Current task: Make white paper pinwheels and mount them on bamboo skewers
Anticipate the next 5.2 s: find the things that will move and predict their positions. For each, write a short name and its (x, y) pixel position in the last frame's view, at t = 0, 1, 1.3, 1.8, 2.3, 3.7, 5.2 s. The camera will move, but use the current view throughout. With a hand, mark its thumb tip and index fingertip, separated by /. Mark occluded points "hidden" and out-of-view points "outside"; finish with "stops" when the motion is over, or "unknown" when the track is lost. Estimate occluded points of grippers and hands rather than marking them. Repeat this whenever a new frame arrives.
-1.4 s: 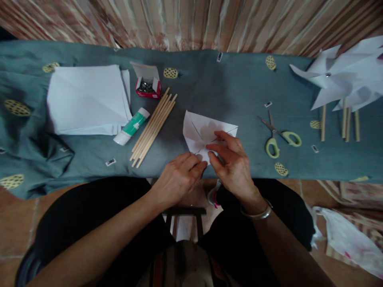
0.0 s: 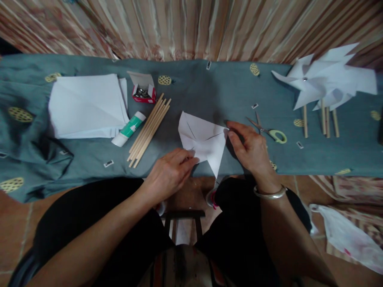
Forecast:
left hand: (192, 167)/(199, 162) (202, 162)/(201, 160) (196, 167)/(196, 167) (187, 170)/(190, 168) (196, 176)/(200, 170) (197, 173)/(200, 170) (195, 168)/(201, 162)
right hand: (229, 133)/(224, 124) (234, 150)/(229, 144) (240, 150)/(232, 143) (213, 171)/(205, 170) (209, 170)/(202, 159) (208, 161)/(206, 162) (206, 152)/(203, 153)

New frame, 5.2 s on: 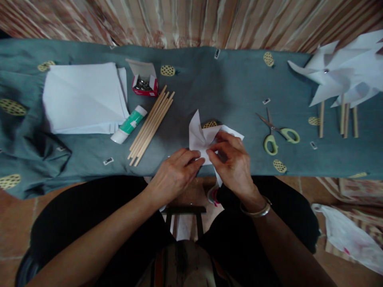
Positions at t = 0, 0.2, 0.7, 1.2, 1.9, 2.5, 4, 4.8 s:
left hand: (198, 168)/(205, 161) (199, 168)/(205, 162) (200, 168)/(205, 162) (200, 169)/(206, 163) (200, 169)/(206, 163) (200, 169)/(206, 163) (186, 155)/(196, 149) (199, 176)/(204, 171)
right hand: (211, 150)/(208, 152) (211, 150)/(208, 151) (216, 155)/(206, 148) (218, 157)/(205, 150) (222, 156)/(207, 146) (215, 158)/(202, 147) (238, 146)/(238, 130) (242, 164)/(229, 155)

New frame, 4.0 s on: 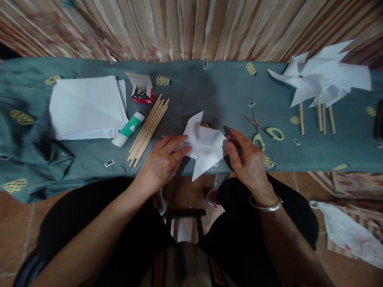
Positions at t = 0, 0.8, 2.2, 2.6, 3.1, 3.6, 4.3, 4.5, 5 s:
white paper pinwheel without a stick: (200, 145) (196, 148) (193, 147) stops
left hand: (181, 155)/(191, 149) (194, 174)/(199, 170) (193, 176)/(198, 169) (194, 176)/(197, 169) (194, 176)/(197, 170) (195, 176)/(198, 170) (194, 175)/(197, 171) (195, 175)/(197, 171) (169, 146)/(173, 142)
right hand: (228, 145)/(227, 130) (231, 160)/(220, 153) (202, 156)/(197, 154) (202, 156)/(198, 155) (201, 156)/(197, 152) (202, 157)/(196, 155) (201, 159)/(190, 152) (199, 158)/(193, 154) (198, 160)/(193, 153)

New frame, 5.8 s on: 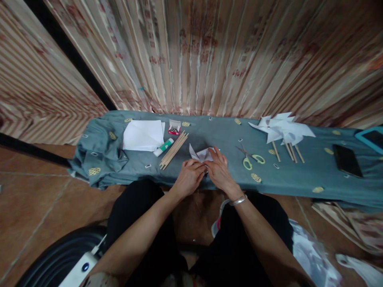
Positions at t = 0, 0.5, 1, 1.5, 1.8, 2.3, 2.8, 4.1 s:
left hand: (205, 173)/(208, 170) (207, 175)/(207, 172) (208, 176)/(206, 173) (198, 168)/(201, 164) (188, 163)/(192, 159) (183, 169)/(187, 164) (187, 168)/(192, 162) (197, 160)/(198, 160)

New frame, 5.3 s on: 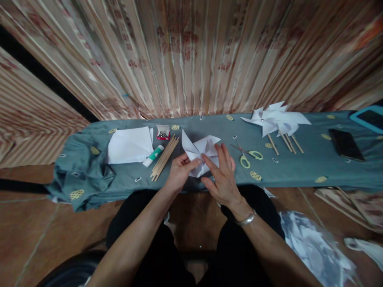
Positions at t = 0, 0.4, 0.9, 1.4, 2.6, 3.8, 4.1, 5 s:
white paper pinwheel without a stick: (201, 154) (196, 153) (195, 155) (192, 156) (198, 159) (184, 149) (119, 136) (108, 138)
left hand: (204, 160)/(201, 155) (198, 158)/(196, 156) (195, 157)/(192, 155) (191, 158)/(189, 157) (195, 161)/(196, 159) (184, 152)/(183, 152) (124, 138)/(122, 139) (110, 141)/(109, 140)
right hand: (200, 177)/(201, 155) (196, 175)/(196, 154) (204, 171)/(205, 149) (210, 154)/(208, 150) (196, 160)/(203, 152) (207, 152)/(209, 147) (197, 158)/(198, 156) unknown

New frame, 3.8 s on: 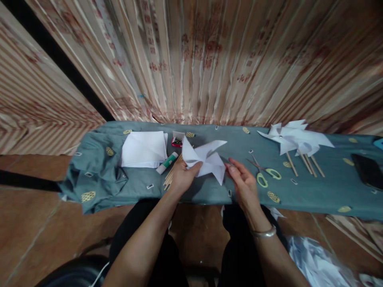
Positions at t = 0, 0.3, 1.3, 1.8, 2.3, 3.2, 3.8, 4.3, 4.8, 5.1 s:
white paper pinwheel without a stick: (203, 161) (140, 142) (129, 142) (128, 143) (129, 143) (169, 147) (187, 150) (189, 151) (200, 154) (210, 158)
small metal thumbtack: hidden hidden hidden hidden hidden (222, 158) hidden hidden (228, 165) (216, 165)
left hand: (203, 164)/(200, 164) (145, 144)/(142, 144) (131, 146)/(129, 144) (131, 146)/(129, 143) (131, 147)/(129, 143) (173, 149)/(168, 148) (189, 151)/(186, 150) (191, 154)/(189, 154) (201, 158)/(199, 158) (210, 161)/(210, 161)
right hand: (229, 167)/(228, 161) (215, 171)/(215, 169) unknown

